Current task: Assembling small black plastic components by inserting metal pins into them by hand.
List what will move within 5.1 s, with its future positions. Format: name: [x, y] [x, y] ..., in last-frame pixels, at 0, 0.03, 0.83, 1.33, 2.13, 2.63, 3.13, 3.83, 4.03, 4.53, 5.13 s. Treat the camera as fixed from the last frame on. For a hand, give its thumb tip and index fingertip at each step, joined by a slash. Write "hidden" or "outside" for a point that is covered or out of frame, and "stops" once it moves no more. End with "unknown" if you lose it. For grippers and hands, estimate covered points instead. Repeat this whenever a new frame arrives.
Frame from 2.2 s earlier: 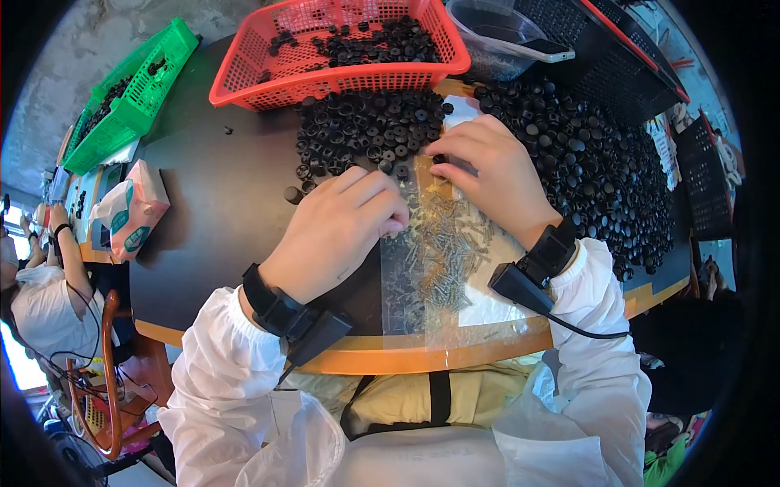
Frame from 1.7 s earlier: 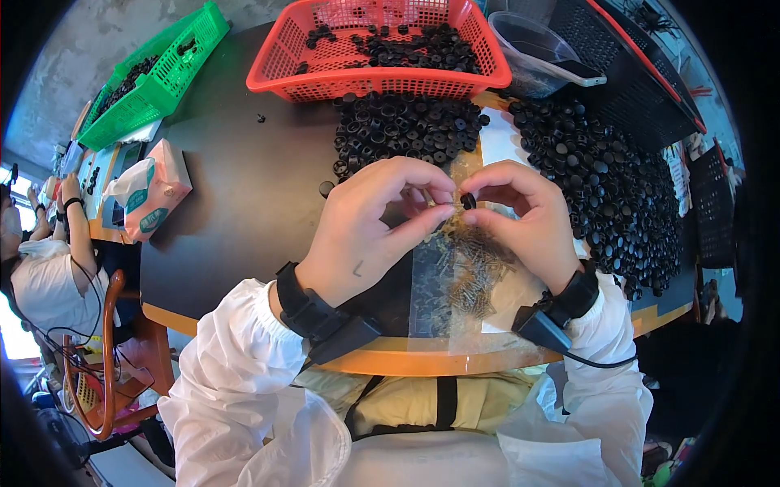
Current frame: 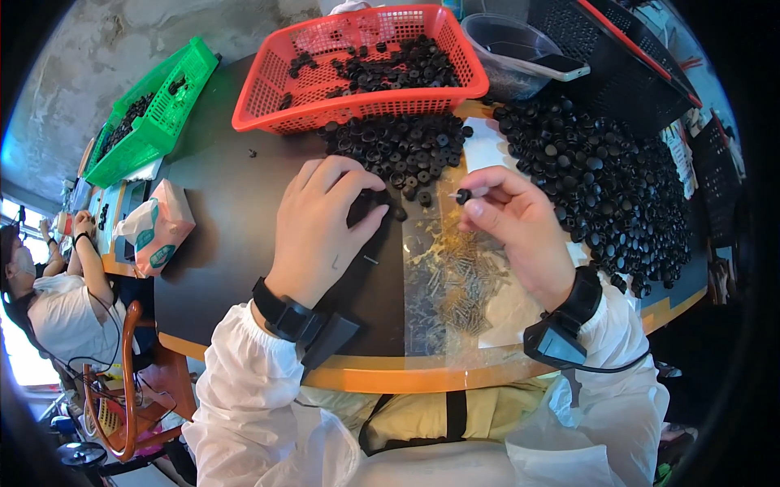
black plastic cap: [463, 196] [461, 198] [446, 230] [447, 230] [451, 238] [450, 259] [448, 266] hidden hidden hidden hidden
black plastic cap: hidden hidden [430, 232] [433, 232] [438, 241] [441, 259] [442, 267] hidden hidden hidden hidden
metal pin: [452, 195] [450, 197] [439, 231] [440, 231] hidden hidden hidden hidden hidden hidden hidden
left hand: [374, 209]/[375, 185] [376, 209]/[378, 185] [422, 248]/[430, 215] [420, 247]/[425, 216] [422, 252]/[433, 223] [427, 266]/[443, 240] [429, 269]/[451, 252] [425, 256]/[432, 209] [410, 238]/[427, 212] [300, 161]/[291, 136] [289, 151]/[308, 130]
right hand: [469, 207]/[459, 186] [466, 212]/[457, 189] [447, 247]/[446, 220] [445, 243]/[446, 215] [448, 253]/[451, 226] [447, 280]/[430, 242] [441, 281]/[432, 247] [484, 203]/[479, 170] [607, 125]/[617, 102] [567, 141]/[551, 122] [511, 199]/[505, 193]

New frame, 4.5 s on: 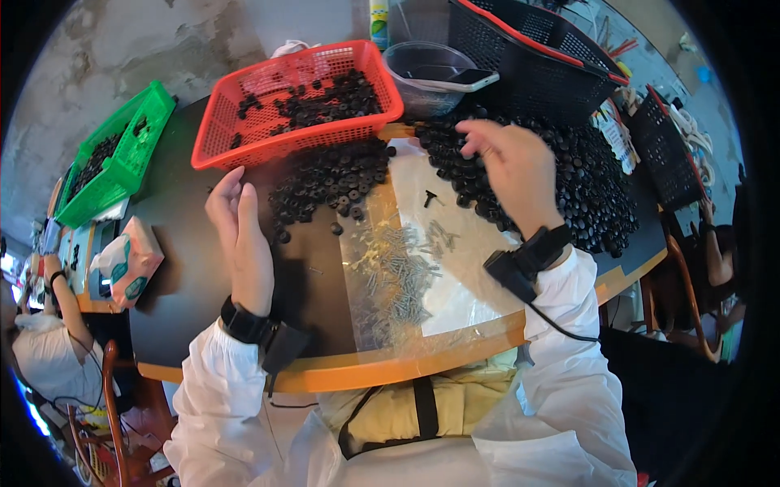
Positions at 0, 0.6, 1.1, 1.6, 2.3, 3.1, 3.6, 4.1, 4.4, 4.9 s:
black plastic cap: hidden hidden hidden hidden hidden [379, 226] [386, 236] [394, 247] [410, 222] [407, 210]
metal pin: hidden hidden hidden hidden hidden hidden hidden [394, 254] [407, 226] [405, 212]
left hand: [251, 191]/[243, 170] [243, 183]/[258, 165] [244, 180]/[265, 162] [254, 192]/[257, 179] [352, 236]/[352, 211] [376, 240]/[373, 218] [378, 248]/[375, 230] [374, 261]/[378, 226] [331, 220]/[326, 203] [337, 223]/[333, 214]
right hand: [482, 144]/[465, 130] [440, 204]/[433, 199] [405, 313]/[391, 309] [452, 201]/[450, 194] [455, 210]/[451, 200] [405, 232]/[400, 221] [397, 249]/[390, 235] [400, 259]/[394, 225] [411, 228]/[404, 217] [416, 205]/[402, 203]

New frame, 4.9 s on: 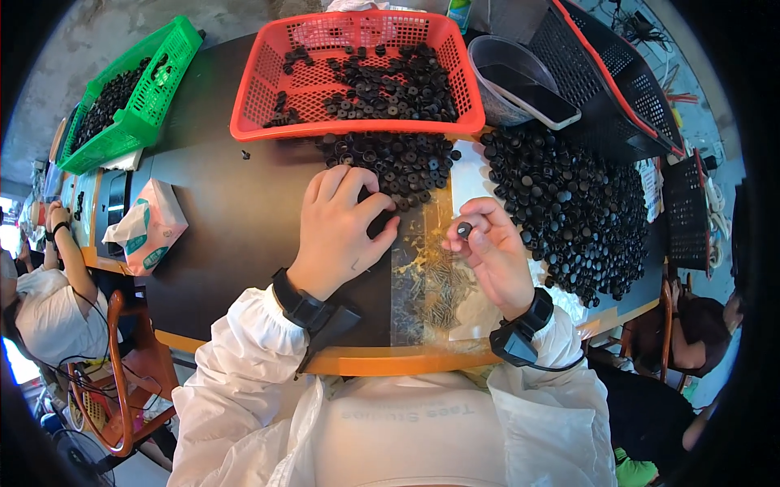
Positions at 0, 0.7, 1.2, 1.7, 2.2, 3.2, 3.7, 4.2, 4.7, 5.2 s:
black plastic cap: [464, 229] [431, 238] [428, 248] [428, 251] [426, 252] [424, 262] [425, 264] [423, 283] [427, 286] [429, 291]
metal pin: [462, 230] [425, 237] hidden hidden hidden hidden hidden hidden hidden hidden
black plastic cap: hidden [418, 235] [418, 248] [418, 250] [417, 253] [416, 263] [417, 261] [418, 279] [423, 280] [426, 287]
left hand: [387, 217]/[386, 210] [416, 248]/[420, 220] [419, 266]/[417, 233] [417, 267]/[415, 235] [417, 270]/[415, 238] [418, 278]/[407, 252] [416, 276]/[413, 250] [410, 290]/[422, 267] [413, 283]/[433, 263] [412, 290]/[438, 274]
right hand: [475, 228]/[460, 218] [430, 252]/[432, 229] [428, 260]/[434, 239] [428, 263]/[436, 241] [426, 263]/[435, 243] [421, 276]/[431, 256] [423, 278]/[430, 253] [422, 298]/[413, 267] [421, 306]/[420, 268] [421, 300]/[429, 285]

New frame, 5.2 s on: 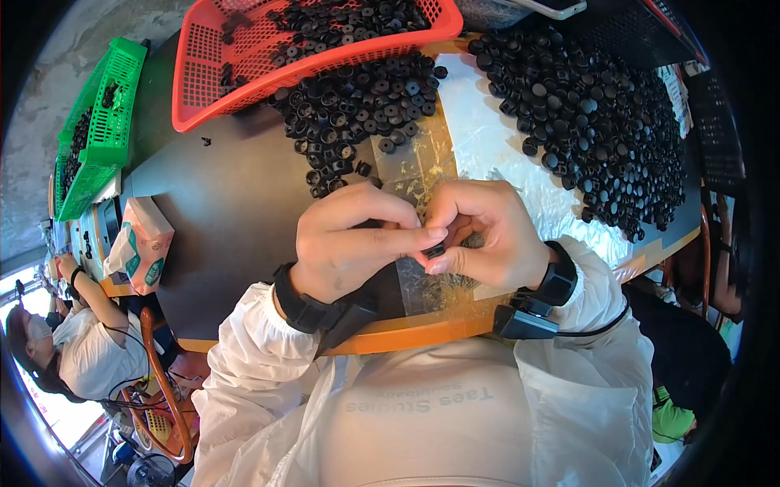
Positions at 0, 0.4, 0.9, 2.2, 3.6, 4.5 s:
black plastic cap: hidden hidden hidden [419, 175] [467, 141] [428, 197]
metal pin: hidden hidden hidden [433, 171] hidden [414, 198]
left hand: [416, 250]/[440, 229] [423, 251]/[433, 219] [352, 165]/[355, 147] [418, 187]/[411, 162] [285, 148]/[275, 127] [396, 214]/[387, 178]
right hand: [428, 263]/[435, 243] [437, 237]/[439, 205] [532, 120]/[525, 91] [443, 178]/[443, 154] [462, 165]/[454, 121] [428, 213]/[433, 182]

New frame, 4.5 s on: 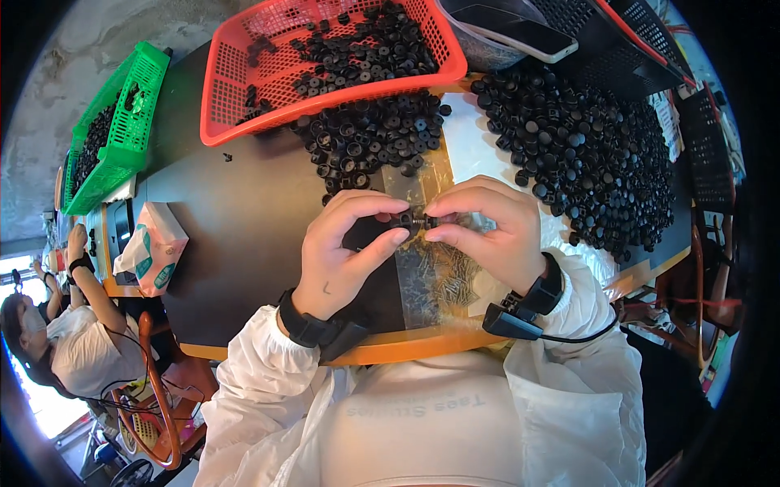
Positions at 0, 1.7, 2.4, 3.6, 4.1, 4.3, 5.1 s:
black plastic cap: [430, 222] [424, 219] [427, 224] [426, 239] [422, 237] hidden hidden
black plastic cap: [405, 220] [414, 221] [415, 224] [419, 238] [416, 239] hidden hidden
left hand: [401, 236]/[395, 204] [411, 239]/[404, 209] [414, 242]/[406, 209] [410, 244]/[415, 221] [409, 243]/[418, 224] [345, 202]/[343, 184] [408, 237]/[413, 223]
right hand: [430, 235]/[435, 208] [422, 234]/[426, 209] [423, 236]/[426, 211] [426, 253]/[409, 226] [427, 253]/[412, 227] [518, 138]/[518, 113] [432, 170]/[431, 150]

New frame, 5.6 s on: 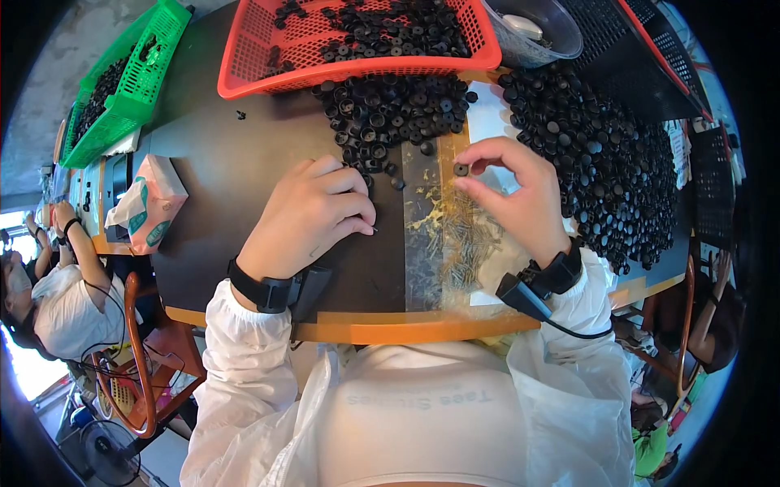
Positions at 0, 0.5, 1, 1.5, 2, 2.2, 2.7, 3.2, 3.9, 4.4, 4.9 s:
black plastic cap: [461, 169] [452, 188] [451, 193] [473, 168] [464, 179] [457, 181] [452, 186] [453, 186] [464, 170] [463, 169] [470, 171]
metal pin: [374, 229] [445, 191] [444, 194] [465, 168] [453, 179] [445, 183] [442, 188] hidden hidden hidden hidden
left hand: [361, 230]/[363, 219] [422, 197]/[426, 185] [429, 206]/[420, 181] [375, 194]/[379, 167] [375, 185]/[371, 168] [373, 184]/[369, 167] [383, 184]/[386, 164] [302, 108]/[321, 90] outside [306, 86]/[336, 74] [399, 154]/[385, 128]
right hand: [464, 185]/[462, 155] [453, 205]/[455, 179] [452, 206]/[452, 181] [477, 173]/[470, 159] [467, 189]/[464, 169] [457, 195]/[458, 167] [453, 202]/[454, 177] [451, 201]/[454, 177] [464, 184]/[468, 165] stops

